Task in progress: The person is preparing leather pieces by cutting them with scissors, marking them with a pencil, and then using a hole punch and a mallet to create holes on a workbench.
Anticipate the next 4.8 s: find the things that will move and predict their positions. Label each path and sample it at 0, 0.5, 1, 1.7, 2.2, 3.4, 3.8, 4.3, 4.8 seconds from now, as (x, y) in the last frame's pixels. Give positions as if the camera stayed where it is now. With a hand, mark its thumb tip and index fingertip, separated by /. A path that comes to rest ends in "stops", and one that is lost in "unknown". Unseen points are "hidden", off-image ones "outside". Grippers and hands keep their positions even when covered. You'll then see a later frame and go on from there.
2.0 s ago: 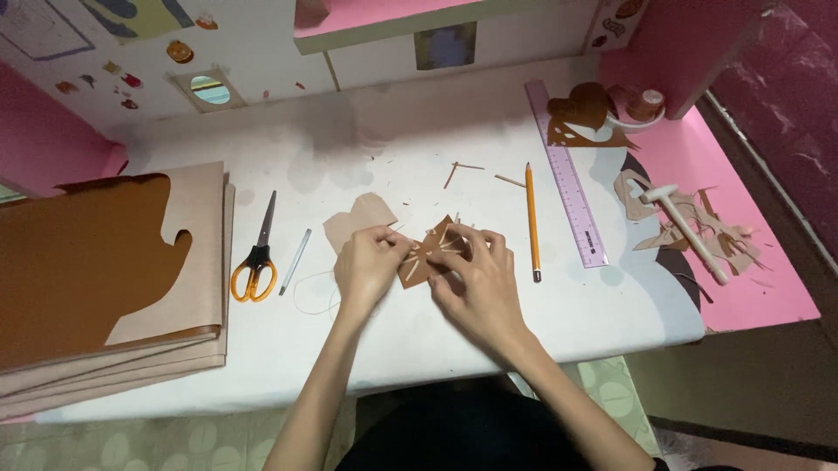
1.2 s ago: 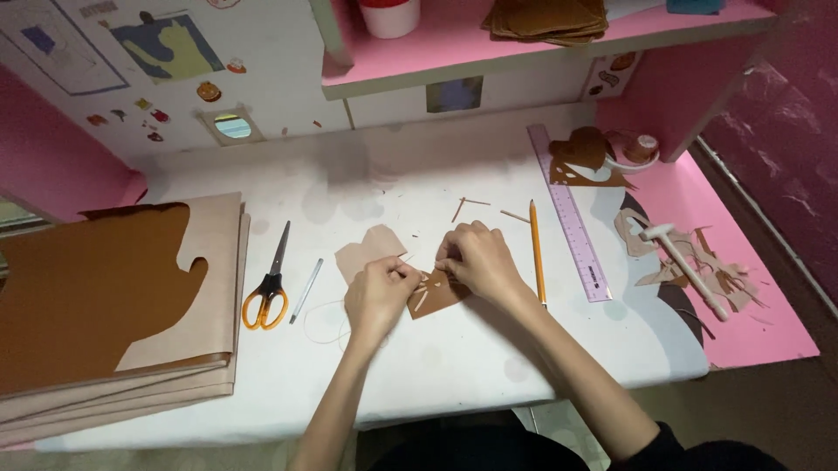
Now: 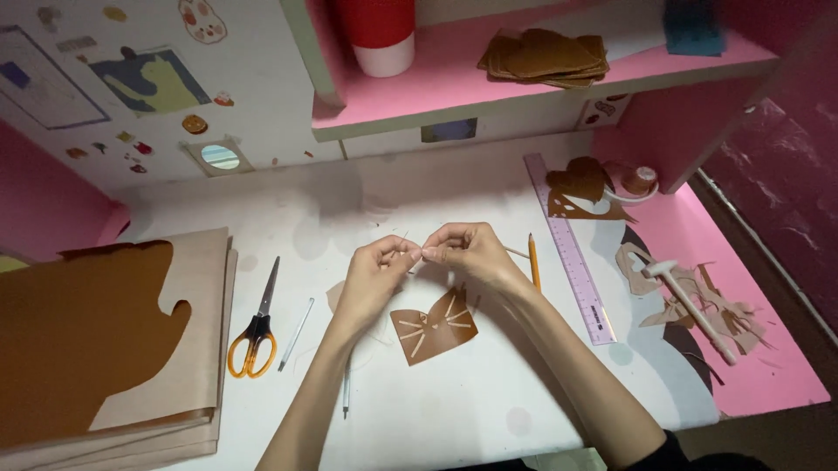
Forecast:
right hand: (419, 254)/(421, 246) (420, 248)/(417, 243) (423, 246)/(420, 240) (426, 247)/(422, 243) (428, 250)/(427, 250) (430, 247)/(426, 255) (438, 256)/(437, 256) (432, 248)/(431, 255) (431, 249)/(430, 255)

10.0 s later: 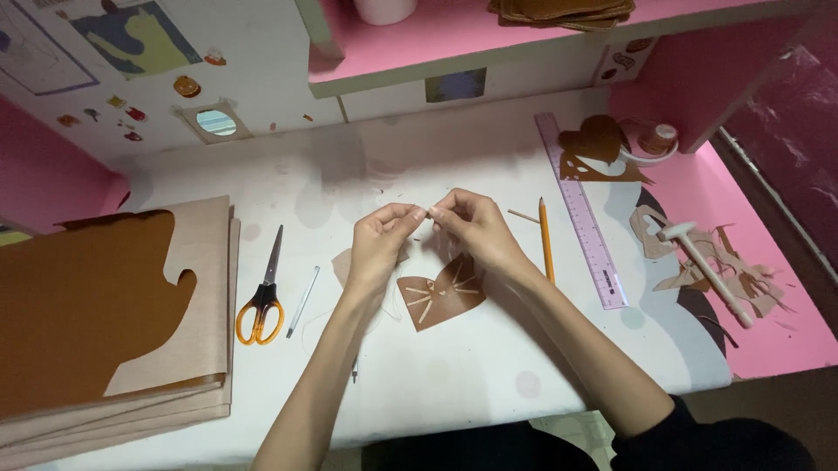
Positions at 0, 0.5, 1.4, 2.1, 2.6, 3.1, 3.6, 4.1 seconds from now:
left hand: (421, 214)/(423, 213) (417, 215)/(420, 213) (416, 217)/(418, 214) (418, 216)/(420, 214) (397, 217)/(418, 206) (419, 214)/(429, 210) (419, 211)/(431, 208) (423, 218)/(438, 201)
right hand: (432, 215)/(430, 220) (426, 218)/(423, 219) (431, 220)/(428, 222) (429, 223)/(427, 218) (437, 206)/(431, 209) (443, 201)/(433, 203) (441, 202)/(430, 206) (450, 202)/(435, 208)

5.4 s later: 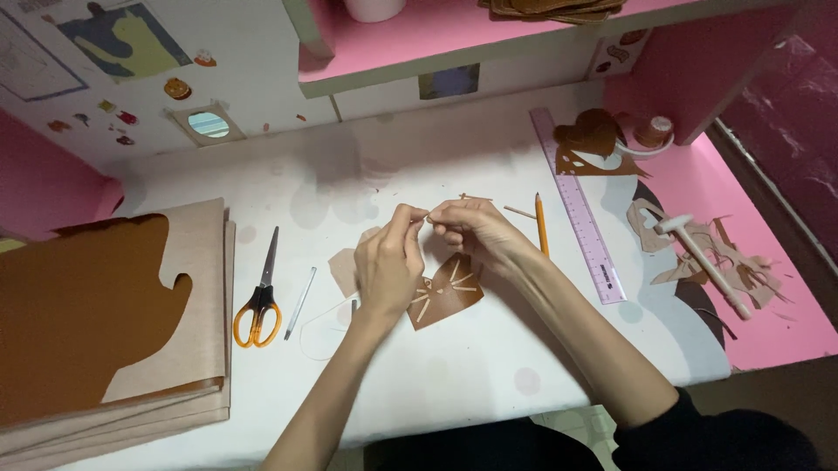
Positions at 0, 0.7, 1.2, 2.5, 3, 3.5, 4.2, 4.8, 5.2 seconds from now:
tiny brown leather piece: (429, 217) (427, 222) (426, 225) (417, 209) (421, 212) (418, 229) (444, 202) (467, 178) (473, 175)
left hand: (416, 222)/(426, 220) (419, 223)/(417, 225) (420, 219)/(420, 207) (396, 205)/(404, 186) (414, 212)/(416, 213) (416, 228)/(419, 237) (487, 217)/(481, 233) (185, 374)/(212, 373) (39, 425)/(75, 416)
right hand: (434, 215)/(428, 219) (429, 220)/(422, 225) (428, 223)/(423, 228) (423, 216)/(419, 212) (420, 219)/(419, 218) (415, 237)/(410, 238) (425, 225)/(420, 227) (470, 178)/(468, 187) (478, 177)/(473, 178)

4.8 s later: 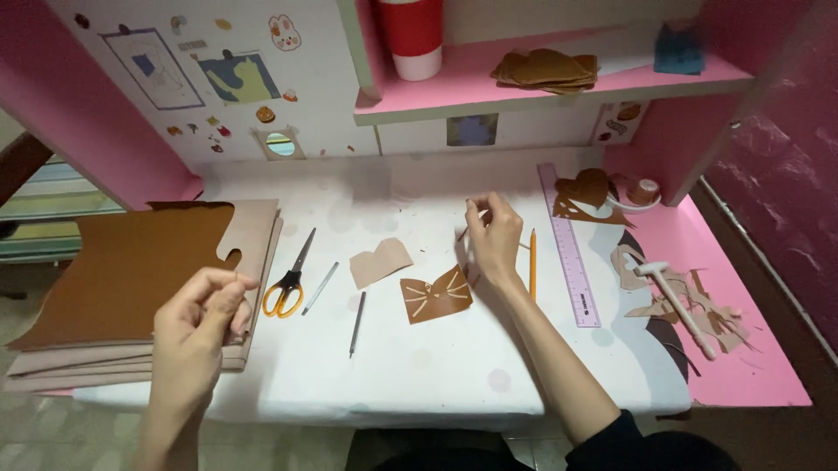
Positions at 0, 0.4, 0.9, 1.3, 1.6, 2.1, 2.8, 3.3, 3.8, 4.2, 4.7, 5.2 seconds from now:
tiny brown leather piece: (469, 201) (475, 202) (461, 205) (462, 203) (441, 215) (446, 213) (443, 213) (450, 224) (470, 292) (432, 304) (460, 322) (460, 324)
left hand: (239, 284)/(255, 290) (147, 290)/(166, 294) (355, 231)/(369, 211) (435, 216)/(441, 206) (431, 214)/(428, 214) (428, 215)/(425, 219) (425, 216)/(422, 217) (413, 218)/(414, 221) (376, 218)/(378, 223) (367, 218)/(361, 207) (352, 282)/(351, 279) (355, 326)/(348, 330)
right hand: (471, 202)/(469, 209) (478, 203)/(475, 205) (463, 208)/(460, 208) (464, 203)/(461, 205) (444, 214)/(442, 217) (450, 210)/(446, 214) (446, 210)/(444, 214) (452, 226)/(449, 230) (467, 298)/(460, 299) (434, 304)/(431, 310) (466, 327)/(471, 335) (478, 337)/(461, 328)

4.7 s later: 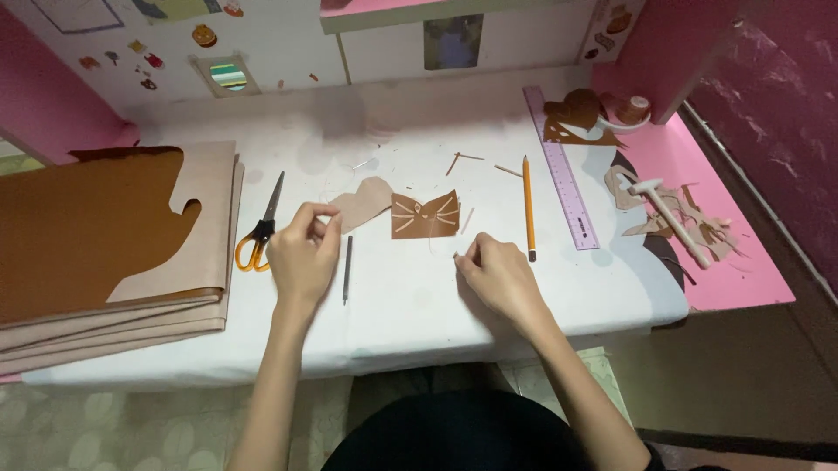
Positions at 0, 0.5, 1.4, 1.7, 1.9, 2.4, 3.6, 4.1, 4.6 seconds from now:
slim metal hole punch: (347, 270) (348, 255) (502, 231) (629, 215) (683, 218) (497, 225) (431, 235) stops
small white mallet: (670, 218) (670, 218) (670, 218) (670, 218) (670, 218) (670, 215) (479, 226) stops
left hand: (337, 222)/(335, 219) (345, 270)/(337, 275) (441, 238)/(445, 235) (544, 231)/(549, 227) (611, 227)/(612, 222) (470, 201)/(495, 202) (434, 240)/(435, 234) stops
right hand: (465, 259)/(471, 268) (481, 267)/(462, 260) (487, 236)/(476, 253) (613, 218)/(597, 244) (662, 225)/(649, 255) (665, 226)/(685, 215) (464, 254)/(467, 252) stops

